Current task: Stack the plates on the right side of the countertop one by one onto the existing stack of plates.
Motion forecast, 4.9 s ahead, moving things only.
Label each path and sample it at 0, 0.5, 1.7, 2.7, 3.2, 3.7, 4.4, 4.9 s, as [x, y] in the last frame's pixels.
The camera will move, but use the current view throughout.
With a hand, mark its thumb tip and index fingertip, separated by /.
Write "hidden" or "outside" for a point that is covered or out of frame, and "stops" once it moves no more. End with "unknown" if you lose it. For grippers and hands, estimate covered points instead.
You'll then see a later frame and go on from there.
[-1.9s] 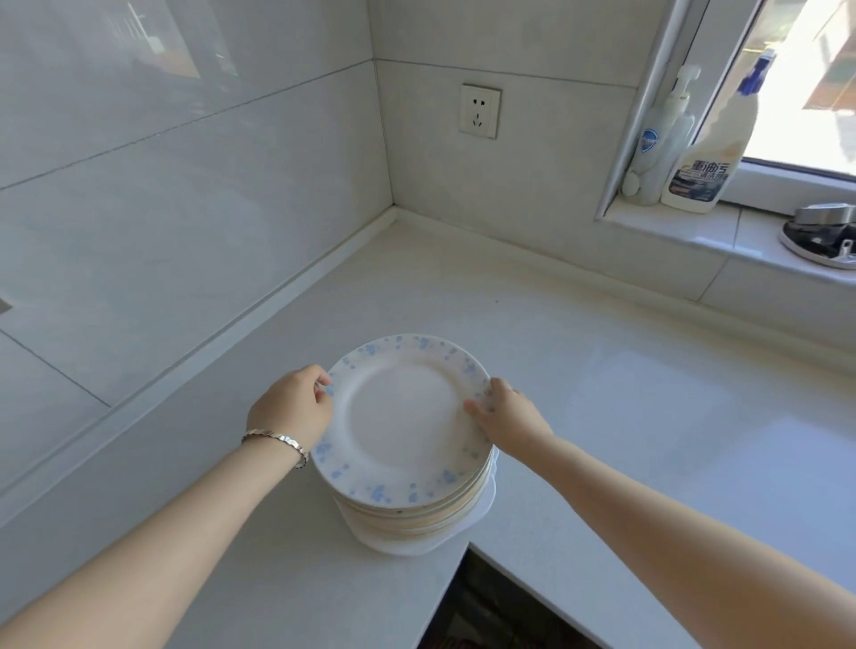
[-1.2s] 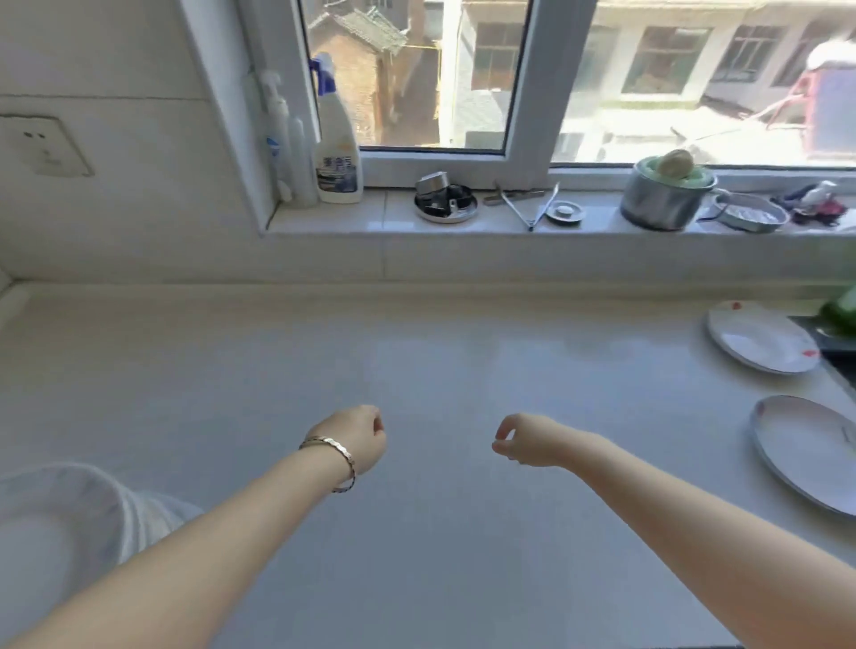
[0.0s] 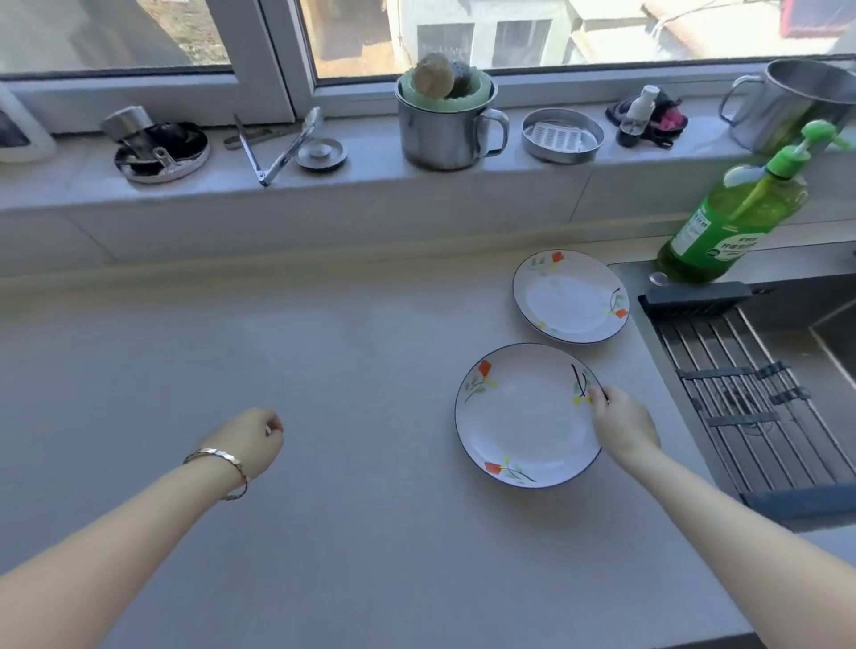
white plate with orange flowers: [531, 415] [200, 418] outside hidden hidden hidden hidden outside
white plate with orange flowers: [570, 296] [570, 296] [570, 296] [570, 296] [570, 296] [567, 299] [312, 330] outside
left hand: [268, 429]/[278, 435] outside outside outside [327, 355]/[338, 357] [356, 329]/[364, 333] [110, 377]/[137, 375] outside
right hand: [598, 389]/[591, 403] [249, 363]/[260, 393] outside [189, 421]/[205, 430] [541, 366]/[537, 380] [576, 335]/[576, 340] [351, 325]/[345, 338] outside

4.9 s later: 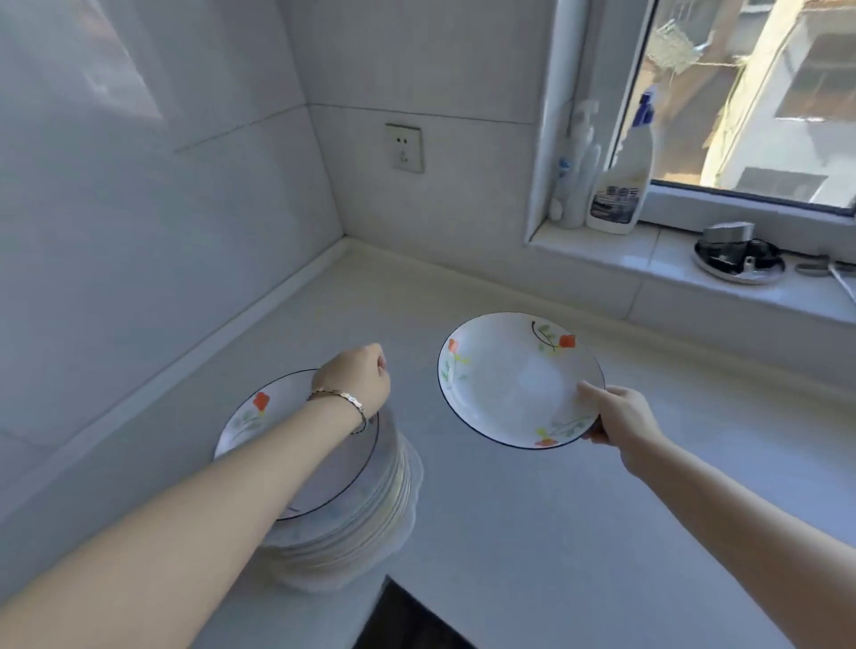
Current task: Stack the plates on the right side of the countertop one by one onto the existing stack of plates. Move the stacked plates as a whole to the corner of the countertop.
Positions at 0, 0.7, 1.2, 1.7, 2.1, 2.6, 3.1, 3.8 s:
white plate with orange flowers: [288, 435] [288, 435] [288, 435] [288, 435] [293, 444] [299, 406] [314, 306] [325, 239]
white plate with orange flowers: [520, 380] [307, 438] [305, 442] [323, 436] [341, 436] [343, 414] [346, 326] [346, 255]
stack of plates: [328, 502] [328, 502] [328, 502] [328, 502] [337, 475] [338, 446] [343, 355] [343, 287]
left hand: [372, 362]/[380, 362] [187, 423]/[199, 411] [179, 433]/[190, 423] [227, 568]/[234, 570] [273, 572]/[276, 569] [287, 535]/[286, 527] [308, 424]/[304, 418] [331, 342]/[329, 335]
right hand: [578, 387]/[573, 405] [357, 392]/[346, 382] [363, 388]/[368, 397] [419, 487]/[420, 495] [407, 509]/[407, 505] [409, 467]/[397, 467] [405, 370]/[392, 365] [398, 291]/[390, 287]

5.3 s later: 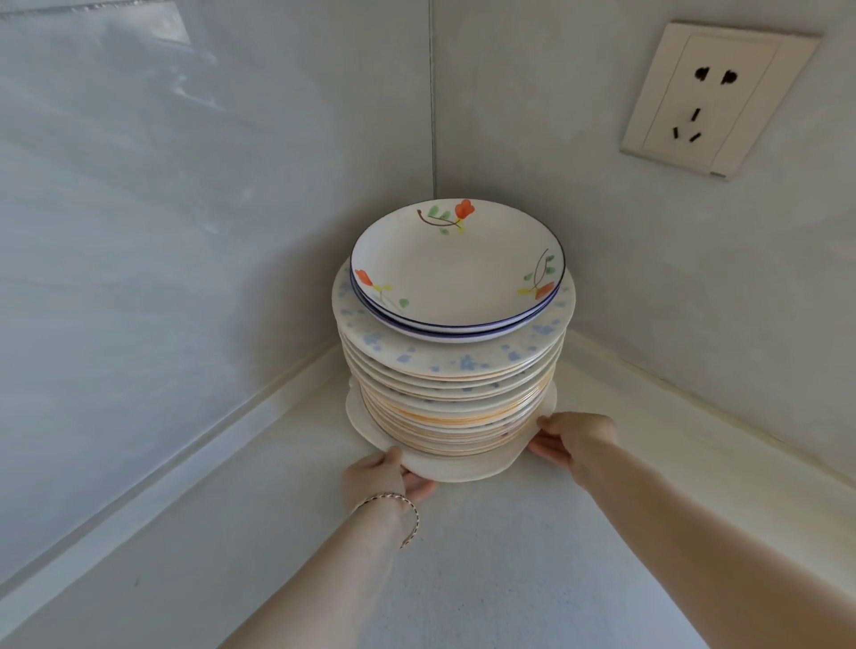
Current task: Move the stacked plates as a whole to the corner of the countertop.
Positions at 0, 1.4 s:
left hand: [406, 455]/[410, 457] [379, 265]/[369, 248]
right hand: [539, 431]/[539, 422] [557, 282]/[554, 290]

